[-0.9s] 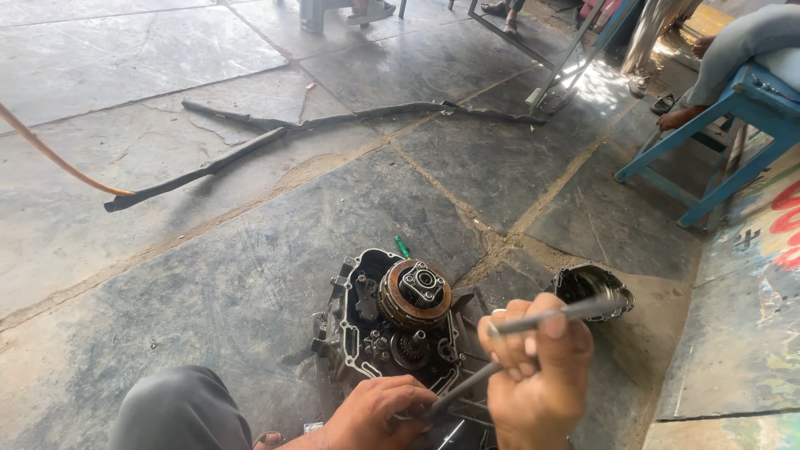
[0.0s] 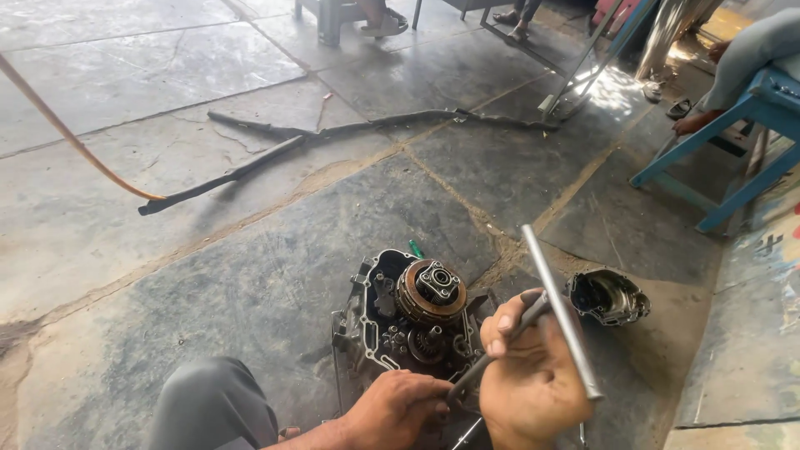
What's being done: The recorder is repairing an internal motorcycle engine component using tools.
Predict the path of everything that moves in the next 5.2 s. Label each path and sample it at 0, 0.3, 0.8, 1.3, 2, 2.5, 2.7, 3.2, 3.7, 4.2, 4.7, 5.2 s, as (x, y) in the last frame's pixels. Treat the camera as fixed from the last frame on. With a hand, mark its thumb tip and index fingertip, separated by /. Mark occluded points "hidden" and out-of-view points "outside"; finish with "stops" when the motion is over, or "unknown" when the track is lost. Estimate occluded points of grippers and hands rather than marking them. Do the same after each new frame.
metal T-handle socket wrench: (525, 320) (504, 336) (497, 328) (512, 320) (523, 309) (524, 322) (525, 318) (510, 320) (506, 326) (508, 326) (516, 335) (511, 321)
left hand: (444, 411)/(458, 393) (457, 423)/(450, 383) (447, 415)/(452, 400) (439, 425)/(454, 404) (423, 404)/(446, 381) (406, 406)/(441, 383) (408, 406)/(440, 383) (432, 412)/(444, 392) (435, 415)/(442, 393) stops
right hand: (565, 318)/(528, 293) (511, 316)/(514, 297) (507, 316)/(509, 299) (528, 307)/(522, 301) (562, 303)/(516, 315) (541, 294)/(512, 303) (574, 316)/(532, 299) (548, 301)/(493, 287) (534, 302)/(483, 298) (541, 303)/(494, 310) (541, 301)/(498, 309) (543, 308)/(501, 310)

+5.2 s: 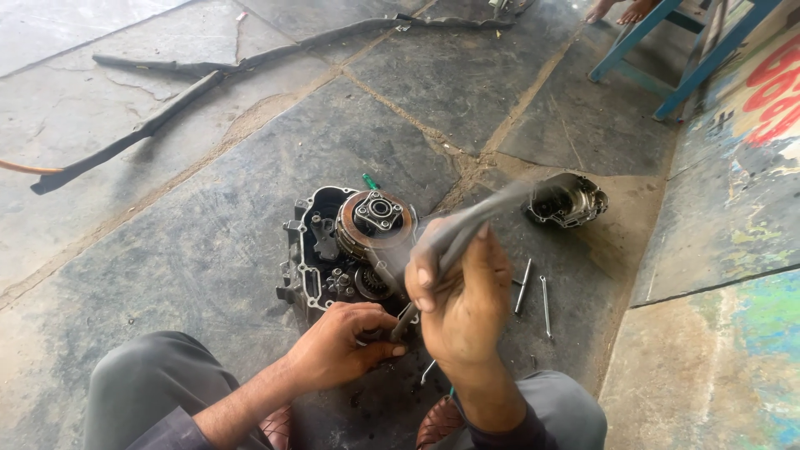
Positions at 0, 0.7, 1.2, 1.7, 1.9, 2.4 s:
metal T-handle socket wrench: (450, 254) (501, 213) (480, 204) (476, 200) (475, 206) (485, 212)
left hand: (402, 353)/(403, 333) (436, 314)/(438, 287) (420, 316)/(421, 290) (416, 318)/(419, 293) (416, 318)/(420, 294) (421, 322)/(413, 285)
right hand: (484, 233)/(438, 243) (524, 192)/(492, 197) (495, 185)/(467, 187) (492, 183)/(465, 188) (490, 187)/(466, 179) (463, 207)/(478, 207)

